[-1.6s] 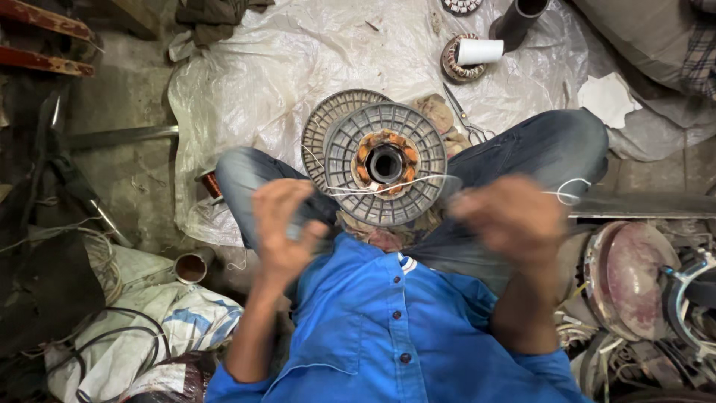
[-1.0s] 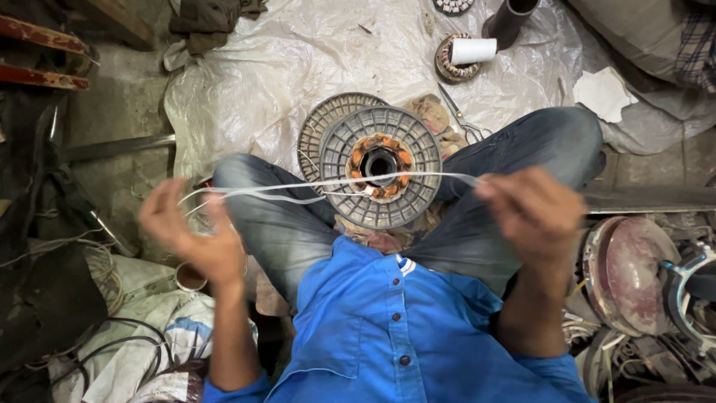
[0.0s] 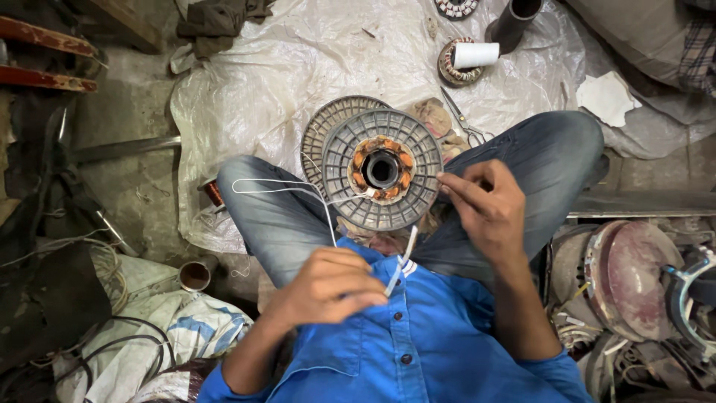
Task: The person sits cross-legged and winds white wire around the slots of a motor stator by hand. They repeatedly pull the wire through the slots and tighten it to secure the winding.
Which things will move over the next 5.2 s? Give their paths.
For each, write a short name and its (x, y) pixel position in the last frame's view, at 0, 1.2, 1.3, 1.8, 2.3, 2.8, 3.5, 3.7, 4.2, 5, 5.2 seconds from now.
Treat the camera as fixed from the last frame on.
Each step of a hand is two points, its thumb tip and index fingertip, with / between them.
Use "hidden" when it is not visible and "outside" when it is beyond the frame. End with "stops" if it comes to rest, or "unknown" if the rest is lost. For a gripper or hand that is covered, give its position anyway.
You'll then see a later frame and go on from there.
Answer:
white binding string: (308, 187) (306, 187) (306, 185) (294, 186) (294, 186) (293, 185) (295, 181) (286, 179) (287, 177) (287, 178) (284, 182)
left hand: (379, 296)/(374, 287) (377, 220)/(376, 211) (371, 214)/(370, 204) (361, 206)/(355, 198) (365, 209)/(359, 201) (363, 207)/(357, 199) (371, 204)/(365, 199) (378, 207)/(371, 185) (369, 203)/(362, 180) (369, 201)/(362, 178) (371, 200)/(364, 173)
right hand: (445, 190)/(444, 176) (401, 220)/(400, 204) (398, 225)/(399, 212) (408, 182)/(407, 178) (405, 178)/(405, 178) (408, 177)/(410, 177) (398, 205)/(403, 202) (408, 194)/(414, 193) (406, 187)/(412, 189) (393, 188)/(399, 187) (386, 186)/(386, 175)

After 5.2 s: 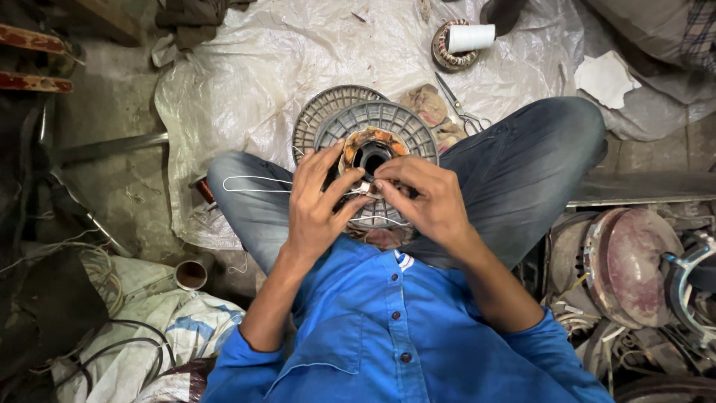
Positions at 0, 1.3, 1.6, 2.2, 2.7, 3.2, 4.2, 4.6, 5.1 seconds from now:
white binding string: (277, 185) (353, 213) (456, 189) (499, 177) (439, 192) (489, 170) (499, 168) stops
copper-wound motor stator: (373, 161) (380, 158) stops
left hand: (367, 200)/(360, 172) (350, 249)/(366, 240) (346, 231)/(368, 229) (356, 246)/(364, 244) (369, 254)/(370, 247) (391, 218)/(400, 210) (392, 205)/(385, 191) stops
right hand: (382, 185)/(382, 175) (416, 249)/(399, 245) (634, 142)/(655, 127) (683, 145)/(685, 140) (446, 190)/(449, 183) (397, 221)/(399, 208) (401, 196)/(402, 187) (397, 197)/(402, 192) (395, 181)/(402, 170)

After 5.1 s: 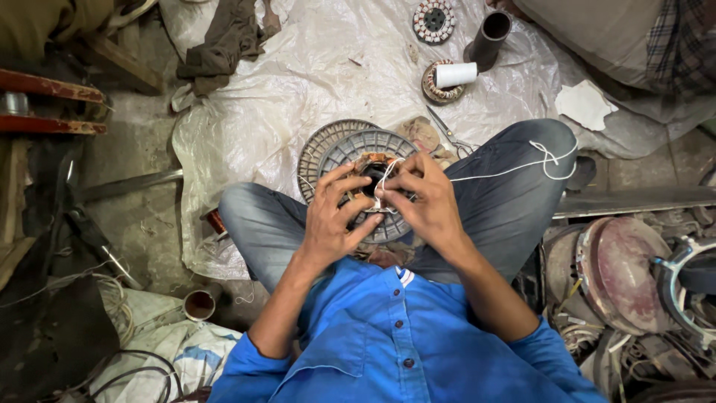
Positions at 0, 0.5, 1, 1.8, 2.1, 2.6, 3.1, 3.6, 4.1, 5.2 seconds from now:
white binding string: (475, 177) (481, 176) (402, 246) (473, 241) (470, 242) (467, 237) (477, 232) (442, 249) (443, 247) (504, 176)
left hand: (379, 217)/(373, 202) (381, 215)/(374, 198) (379, 215)/(373, 199) (365, 216)/(371, 201) (361, 211)/(370, 201) (357, 217)/(367, 206) (366, 227)/(376, 215) (368, 275)/(364, 266) (368, 270)/(365, 257) (359, 217)/(354, 213)
right hand: (383, 196)/(388, 185) (392, 214)/(411, 197) (427, 283)/(432, 275) (374, 253)/(375, 238) (365, 263)/(371, 255) (376, 255)/(375, 253) (383, 259)/(386, 256) (471, 148)/(473, 136) (481, 146)/(486, 143) (398, 204)/(407, 196)

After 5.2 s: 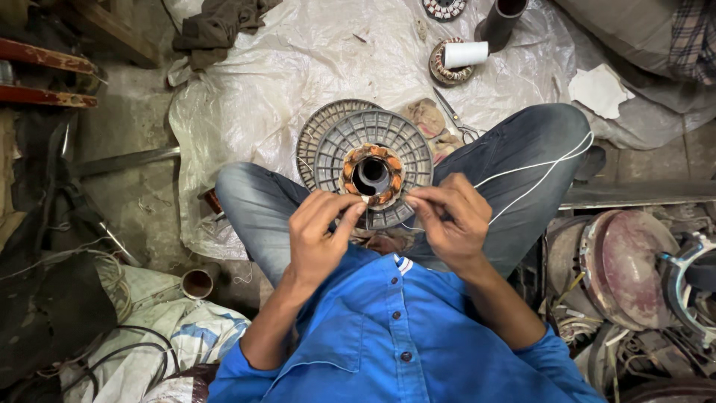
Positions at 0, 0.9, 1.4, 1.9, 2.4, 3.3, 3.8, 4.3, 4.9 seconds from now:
white binding string: (520, 169) (511, 172) (511, 170) (510, 170) (507, 167) (446, 198) (445, 286) (471, 258) (475, 255)
left hand: (362, 206)/(357, 202) (365, 213)/(357, 185) (364, 213)/(357, 186) (367, 213)/(358, 188) (369, 217)/(356, 187) (356, 310)/(356, 270) (401, 309)/(400, 295) (388, 317)/(385, 303) (385, 283)/(377, 266)
right hand: (404, 195)/(414, 187) (398, 180)/(398, 173) (392, 181)/(390, 173) (394, 181)/(391, 175) (381, 189)/(377, 180) (396, 292)/(389, 283) (554, 190)/(573, 162) (669, 143)/(663, 149) (370, 258)/(362, 244)

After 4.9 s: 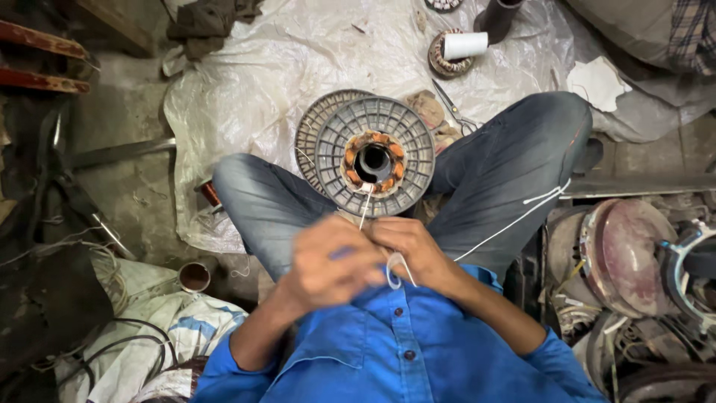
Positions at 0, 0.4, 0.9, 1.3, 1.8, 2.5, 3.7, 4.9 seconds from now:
white binding string: (475, 249) (472, 235) (475, 230) (466, 231) (462, 231) (536, 225) (481, 240) (498, 196)
left hand: (385, 275)/(377, 258) (375, 195)/(375, 185) (362, 204)/(368, 185) (370, 197)/(365, 186) (368, 201)/(365, 187) (404, 265)/(397, 258) (397, 261)/(397, 250) (372, 217)/(366, 214)
right hand: (370, 252)/(361, 238) (361, 253)/(357, 241) (365, 252)/(360, 238) (345, 256)/(350, 252) (357, 254)/(361, 257) (414, 246)/(427, 237) (582, 116)/(581, 116) (393, 216)/(403, 209)

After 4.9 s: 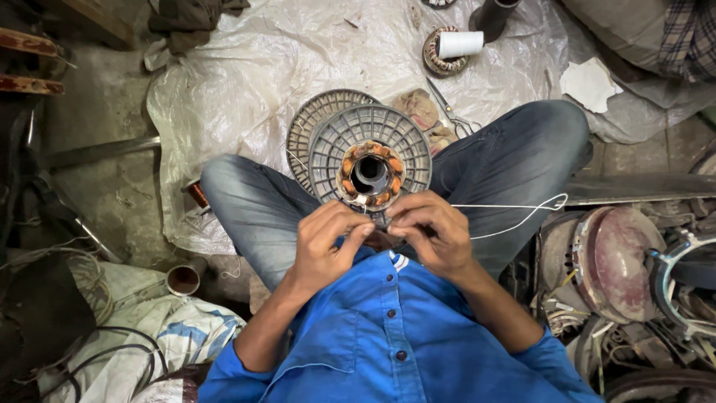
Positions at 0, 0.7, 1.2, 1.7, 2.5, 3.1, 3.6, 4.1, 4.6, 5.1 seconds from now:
white binding string: (498, 206) (497, 201) (498, 203) (498, 202) (503, 201) (461, 208) (435, 252) (487, 240) (472, 219) (479, 225)
left hand: (371, 225)/(364, 222) (369, 216)/(358, 187) (368, 217)/(360, 188) (353, 215)/(347, 189) (359, 210)/(353, 205) (382, 304)/(375, 257) (388, 300)/(381, 290) (385, 320)/(378, 307) (386, 305)/(377, 285) (367, 211)/(367, 201)
right hand: (391, 224)/(402, 217) (394, 187)/(397, 184) (391, 186)/(395, 183) (389, 185)/(390, 180) (378, 195)/(381, 182) (412, 308)/(403, 299) (496, 212)/(507, 177) unknown

